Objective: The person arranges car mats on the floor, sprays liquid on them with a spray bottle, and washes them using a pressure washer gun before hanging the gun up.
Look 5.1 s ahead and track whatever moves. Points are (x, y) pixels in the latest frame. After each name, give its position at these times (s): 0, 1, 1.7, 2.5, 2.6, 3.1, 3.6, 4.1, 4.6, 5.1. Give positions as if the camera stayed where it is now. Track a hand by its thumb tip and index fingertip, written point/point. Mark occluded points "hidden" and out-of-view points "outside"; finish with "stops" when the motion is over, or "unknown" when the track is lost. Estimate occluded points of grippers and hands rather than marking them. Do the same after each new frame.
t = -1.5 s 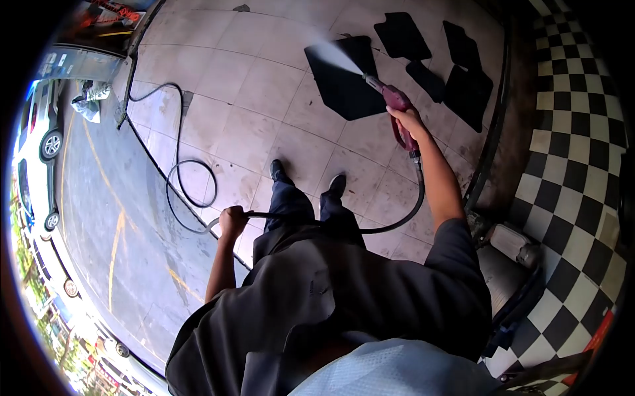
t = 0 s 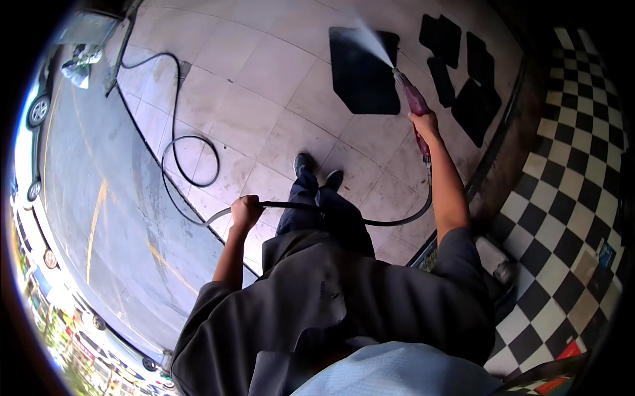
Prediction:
maroon pressure washer gun: (416, 102) (403, 142) (408, 144) (411, 151) (404, 147) (407, 135) (409, 139) (410, 148) (417, 157) (410, 140)
black pressure hose: (270, 204) (310, 193) (304, 193) (307, 192) (309, 194) (309, 192) (305, 193) (306, 196) (313, 200) (323, 193)
left hand: (262, 204)/(255, 207) (307, 193)/(299, 194) (300, 192)/(292, 193) (304, 192)/(297, 194) (307, 193)/(299, 195) (305, 191)/(298, 193) (300, 193)/(293, 193) (303, 195)/(292, 195) (310, 201)/(298, 198) (321, 194)/(312, 193)
right hand: (407, 114)/(414, 121) (400, 149)/(402, 149) (404, 150)/(406, 153) (406, 159)/(409, 158) (403, 155)/(405, 151) (405, 141)/(408, 135) (408, 145)/(411, 138) (406, 156)/(412, 149) (419, 167)/(420, 160) (415, 148)/(416, 139)

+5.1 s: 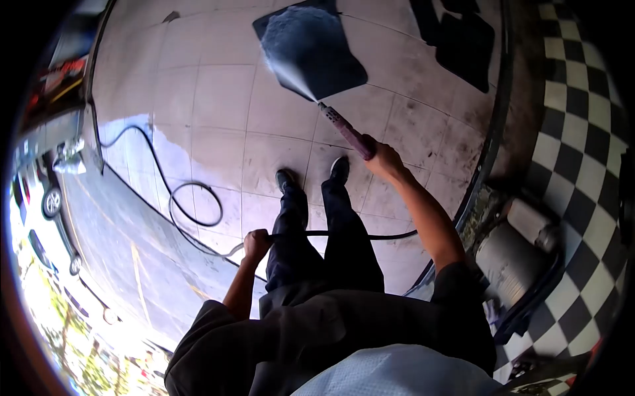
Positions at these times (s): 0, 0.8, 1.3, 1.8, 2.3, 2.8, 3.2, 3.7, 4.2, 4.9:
maroon pressure washer gun: (357, 141) (303, 61) (338, 46) (355, 70) (355, 94) (338, 92) (371, 77) (360, 88) (389, 116) (376, 155)
black pressure hose: (278, 236) (257, 197) (245, 193) (246, 199) (253, 209) (259, 210) (255, 205) (256, 204) (262, 212) (278, 217)
left hand: (276, 237)/(267, 240) (254, 200)/(249, 204) (240, 197)/(234, 201) (241, 203)/(235, 207) (249, 211)/(241, 216) (258, 212)/(249, 216) (251, 208)/(243, 212) (254, 206)/(245, 210) (260, 213)/(250, 216) (276, 221)/(268, 221)
right hand: (367, 150)/(367, 136) (312, 72)/(313, 59) (333, 61)/(344, 58) (347, 85)/(356, 77) (353, 110)/(358, 95) (342, 106)/(344, 89) (364, 89)/(371, 77) (359, 99)/(364, 85) (381, 130)/(387, 118) (378, 164)/(380, 149)

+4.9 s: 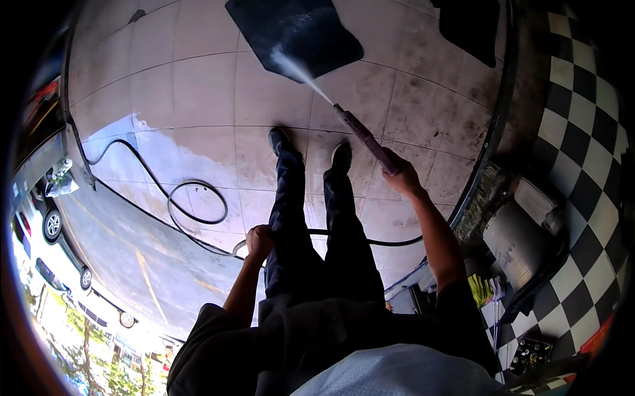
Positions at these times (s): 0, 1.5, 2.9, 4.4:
maroon pressure washer gun: (384, 155) (311, 82) (382, 93) (413, 98)
black pressure hose: (280, 231) (267, 213) (274, 225) (315, 211)
left hand: (277, 235)/(270, 236) (249, 216)/(244, 221) (265, 227)/(257, 232) (288, 59)/(290, 63)
right hand: (387, 166)/(388, 148) (320, 93)/(317, 70) (375, 112)/(381, 91) (408, 106)/(410, 109)

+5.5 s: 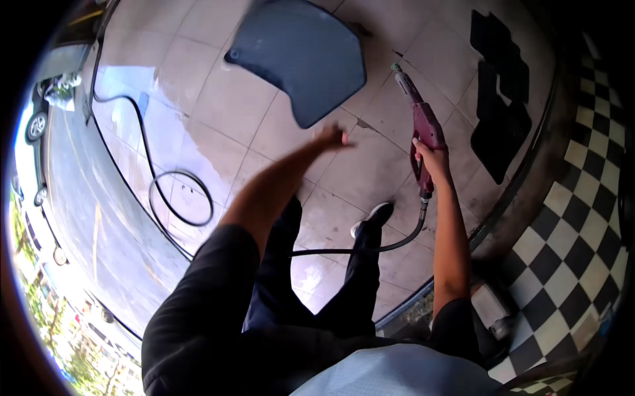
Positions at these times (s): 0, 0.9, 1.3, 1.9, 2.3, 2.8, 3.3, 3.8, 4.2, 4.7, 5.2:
maroon pressure washer gun: (427, 129) (395, 167) (393, 179) (396, 173) (382, 160) (420, 146) outside (484, 85) (525, 191) (536, 188) (532, 184)
black pressure hose: (300, 252) (300, 252) (300, 252) (300, 252) (300, 252) (300, 252) (300, 252) (300, 252) (270, 192) (349, 186) (365, 151)
large black angular car mat: (301, 59) (308, 69) (320, 96) (310, 73) (301, 68) (167, 61) (116, 133) outside stops
left hand: (352, 145)/(339, 137) (299, 152)/(296, 160) (308, 107)/(306, 115) (323, 103)/(321, 108) (316, 104)/(316, 107) (75, 111)/(87, 99) (65, 51)/(70, 54) (350, 88)/(340, 87) (268, 179)/(255, 204) (372, 170)/(348, 197) (369, 142)/(368, 132)
right hand: (412, 142)/(416, 147) (388, 179)/(392, 170) (385, 186)/(387, 186) (388, 182)/(391, 178) (377, 173)/(380, 163) (425, 165)/(425, 144) (396, 5)/outside (471, 91)/(474, 97) (516, 188)/(516, 193) (530, 192)/(529, 195) (527, 191)/(525, 192)

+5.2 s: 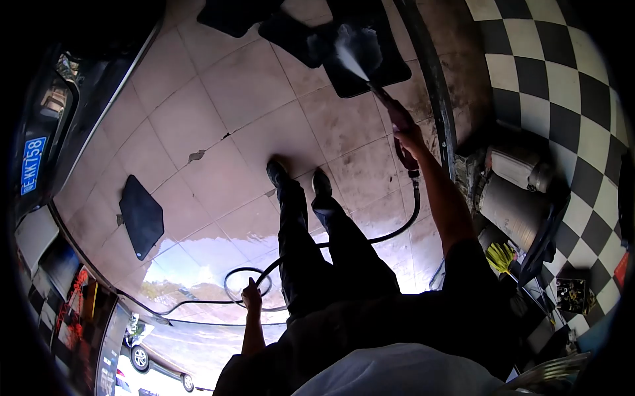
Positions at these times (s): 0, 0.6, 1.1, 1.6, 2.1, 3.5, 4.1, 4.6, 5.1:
maroon pressure washer gun: (399, 116) (396, 113) (404, 130) (437, 124) (409, 126) (432, 91) (435, 77) (404, 68) (396, 92)
black pressure hose: (262, 277) (270, 263) (296, 262) (297, 247) (295, 252) (352, 223) stops
small narrow black car mat: (292, 39) (292, 39) (292, 39) (292, 39) (292, 39) (292, 39) (272, 36) (229, 49) (189, 43)
left hand: (255, 285)/(251, 279) (263, 265)/(261, 261) (294, 265)/(290, 260) (291, 249)/(289, 254) (291, 253)/(288, 249) (311, 80)/(307, 89) (280, 52)/(275, 55) (287, 121)/(284, 129) (264, 253)/(267, 258)
right hand: (396, 133)/(398, 134) (392, 125)/(398, 119) (406, 143)/(410, 141) (431, 134)/(435, 131) (410, 141)/(411, 134) (433, 103)/(435, 104) (435, 87)/(437, 89) (402, 79)/(405, 82) (391, 105)/(395, 110)

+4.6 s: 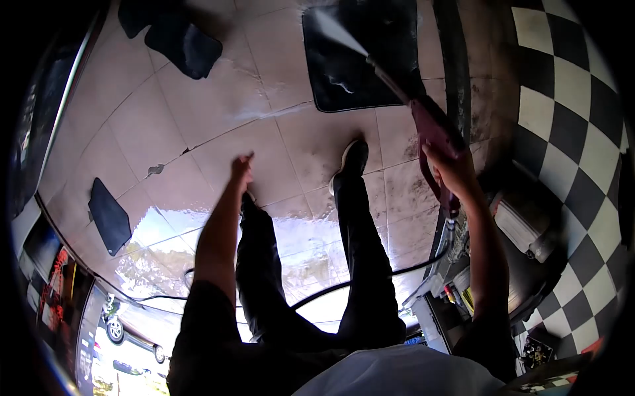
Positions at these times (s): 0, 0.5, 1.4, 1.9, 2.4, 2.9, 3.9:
maroon pressure washer gun: (435, 127) (408, 180) (392, 230) (428, 235) (399, 234) (400, 191) (413, 211)
black pressure hose: (305, 301) (305, 301) (235, 341) (237, 335) (236, 330) (237, 319) (226, 308)
small narrow black car mat: (185, 46) (140, 37) stops
left hand: (252, 153)/(247, 162) (217, 305)/(221, 307) (218, 331)/(227, 344) (217, 326)/(225, 338) (229, 326)/(226, 321) (229, 319)/(225, 311) (217, 309)/(213, 301)
right hand: (425, 150)/(428, 150) (391, 201)/(396, 205) (393, 251)/(398, 238) (420, 250)/(430, 236) (403, 255)/(409, 240) (400, 216)/(406, 200) (411, 229)/(418, 216)

